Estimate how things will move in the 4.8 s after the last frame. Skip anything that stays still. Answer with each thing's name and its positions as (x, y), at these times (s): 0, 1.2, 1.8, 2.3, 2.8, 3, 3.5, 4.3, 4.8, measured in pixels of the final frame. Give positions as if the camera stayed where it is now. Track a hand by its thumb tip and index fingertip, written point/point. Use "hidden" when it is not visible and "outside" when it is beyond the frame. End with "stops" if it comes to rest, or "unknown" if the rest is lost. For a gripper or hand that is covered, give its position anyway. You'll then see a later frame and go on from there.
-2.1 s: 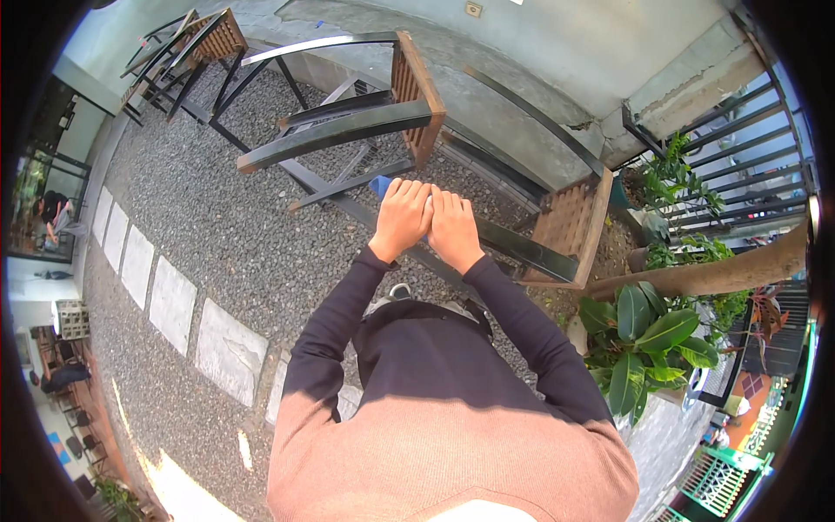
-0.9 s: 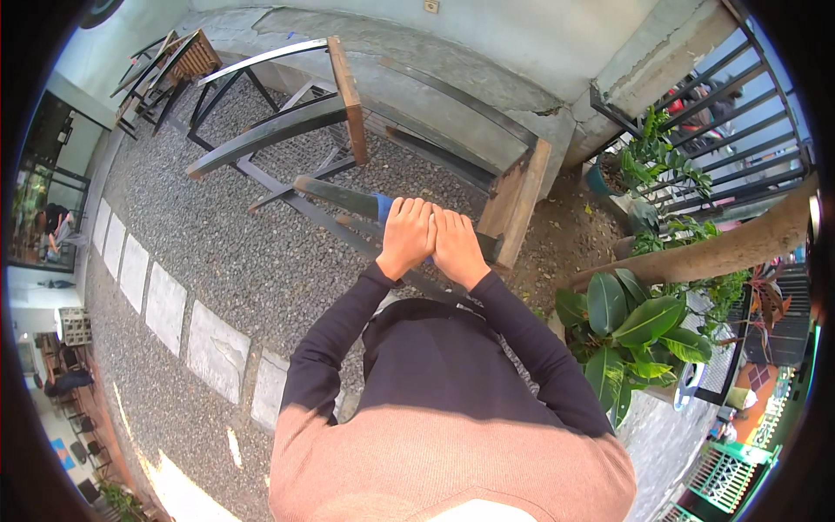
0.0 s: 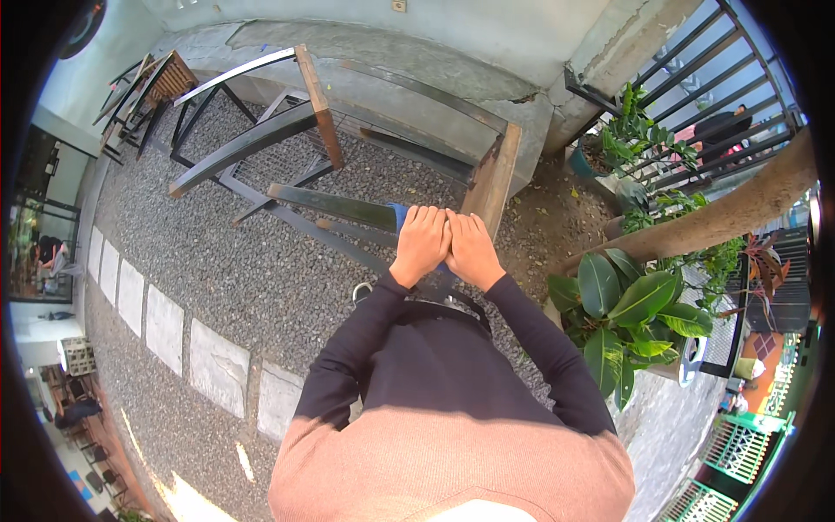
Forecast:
blue cloth: (433, 230) (324, 199) (316, 198) (348, 211) (394, 218) (415, 226) (430, 228) (370, 213) (323, 201)
left hand: (449, 224)/(443, 218) (338, 197)/(337, 193) (329, 192)/(327, 191) (365, 203)/(363, 197) (409, 213)/(405, 207) (431, 219)/(425, 214) (449, 224)/(442, 213) (385, 210)/(380, 202) (336, 198)/(333, 192)
right hand: (445, 241)/(449, 213) (343, 212)/(343, 183) (333, 210)/(335, 179) (366, 220)/(367, 189) (413, 231)/(410, 199) (430, 237)/(429, 203) (445, 241)/(448, 208) (387, 227)/(386, 194) (341, 216)/(340, 185)

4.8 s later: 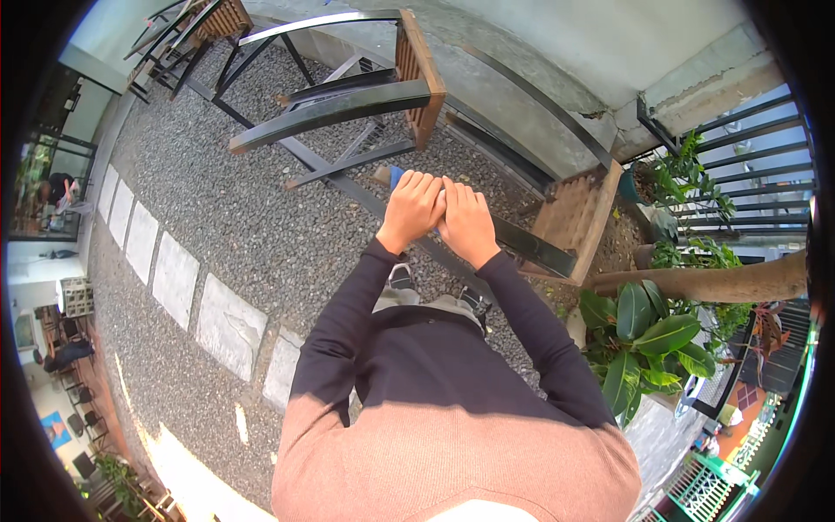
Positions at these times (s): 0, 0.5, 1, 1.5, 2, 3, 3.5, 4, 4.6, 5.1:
blue cloth: (425, 193) (412, 188) (416, 205) (414, 203) (451, 222) (513, 240) (509, 243) (509, 242) (517, 246) (519, 248)
left hand: (443, 194)/(440, 186) (434, 186)/(425, 186) (441, 193)/(429, 201) (432, 190)/(426, 198) (473, 207)/(465, 212) (534, 226)/(521, 233) (527, 228)/(517, 235) (529, 229)/(518, 235) (542, 242)/(536, 231) (557, 248)/(547, 248)
right hand: (439, 212)/(447, 179) (430, 207)/(435, 178) (436, 222)/(441, 197) (431, 224)/(434, 201) (468, 234)/(472, 211) (520, 257)/(533, 228) (516, 261)/(529, 232) (517, 264)/(532, 229) (530, 269)/(548, 231) (541, 274)/(559, 245)

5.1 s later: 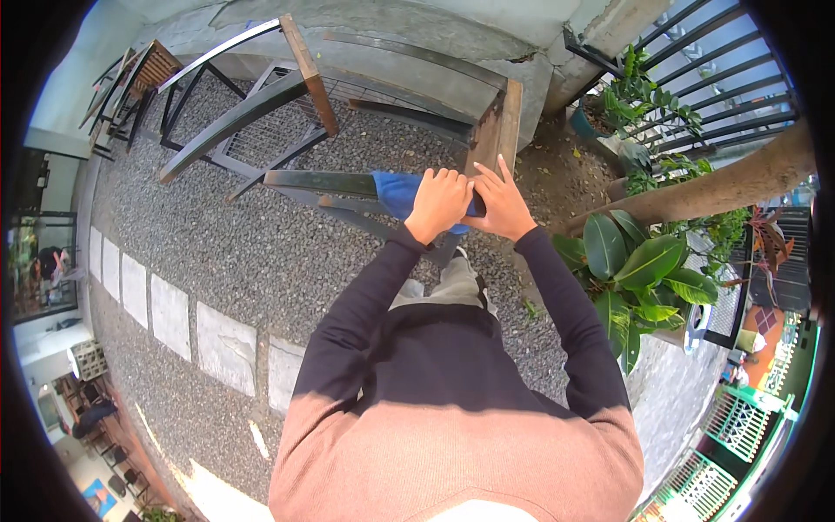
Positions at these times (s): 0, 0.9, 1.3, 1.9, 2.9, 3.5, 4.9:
blue cloth: (425, 197) (422, 194) (419, 184) (413, 176) (425, 156) (435, 167) (363, 159)
left hand: (467, 186)/(457, 190) (472, 180)/(459, 188) (472, 174)/(458, 181) (463, 156)/(451, 165) (443, 143)/(436, 124) (444, 156)/(437, 138) (356, 152)/(350, 137)
right hand: (458, 219)/(470, 184) (475, 214)/(475, 183) (472, 207)/(476, 177) (470, 191)/(469, 160) (453, 180)/(452, 129) (448, 176)/(443, 137) (362, 166)/(358, 143)

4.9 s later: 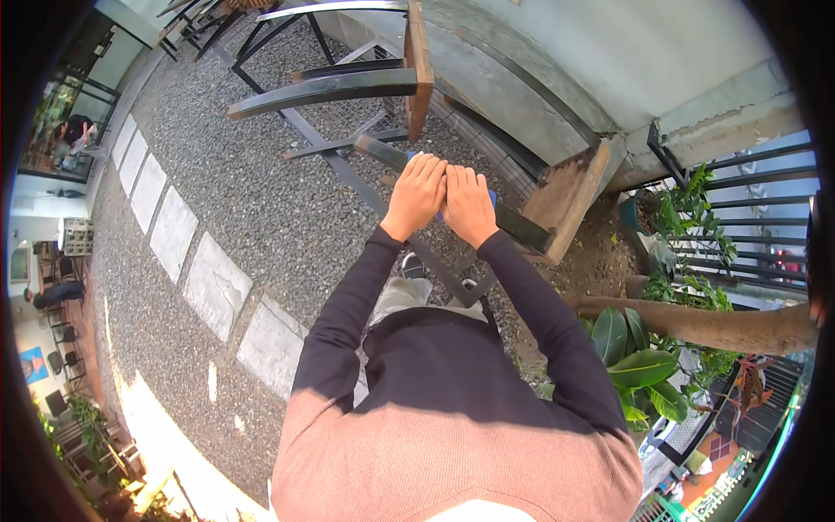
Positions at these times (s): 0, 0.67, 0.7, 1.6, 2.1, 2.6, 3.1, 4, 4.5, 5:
blue cloth: (446, 188) (461, 187) (465, 189) (513, 222) (509, 215) (480, 200) (441, 178) (397, 153) (393, 157) (438, 170)
left hand: (444, 180)/(444, 162) (462, 185)/(461, 163) (464, 186)/(464, 165) (522, 222)/(519, 199) (513, 216)/(510, 194) (480, 200)/(479, 179) (439, 176)/(440, 156) (393, 151)/(393, 137) (401, 154)/(396, 136) (443, 172)/(439, 151)
right hand: (441, 193)/(447, 170) (462, 199)/(462, 172) (465, 201)/(465, 174) (518, 235)/(521, 207) (508, 230)/(512, 202) (479, 215)/(481, 187) (442, 192)/(444, 166) (394, 168)/(397, 149) (401, 166)/(402, 146) (441, 181)/(443, 163)

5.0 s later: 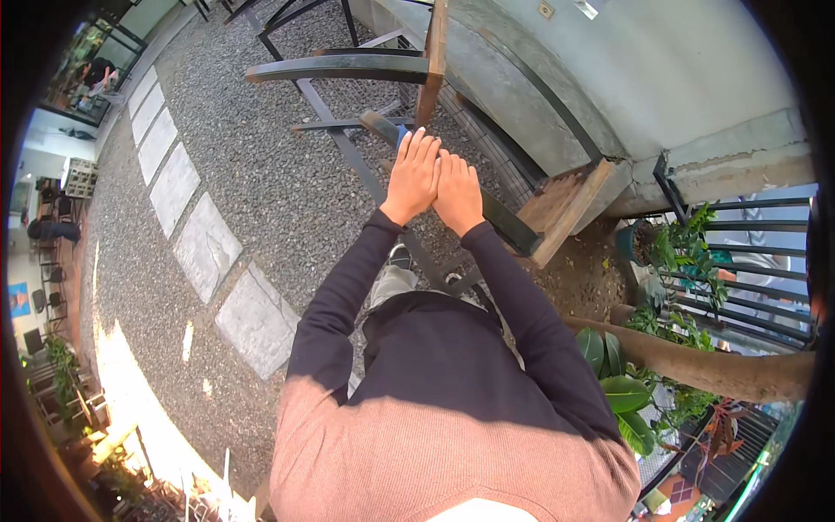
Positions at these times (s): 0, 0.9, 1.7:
blue cloth: (434, 159) (479, 193) (497, 210)
left hand: (439, 161)/(438, 140) (485, 196)/(482, 174) (504, 212)/(500, 189)
right hand: (436, 170)/(440, 153) (480, 208)/(484, 185) (497, 224)/(504, 201)

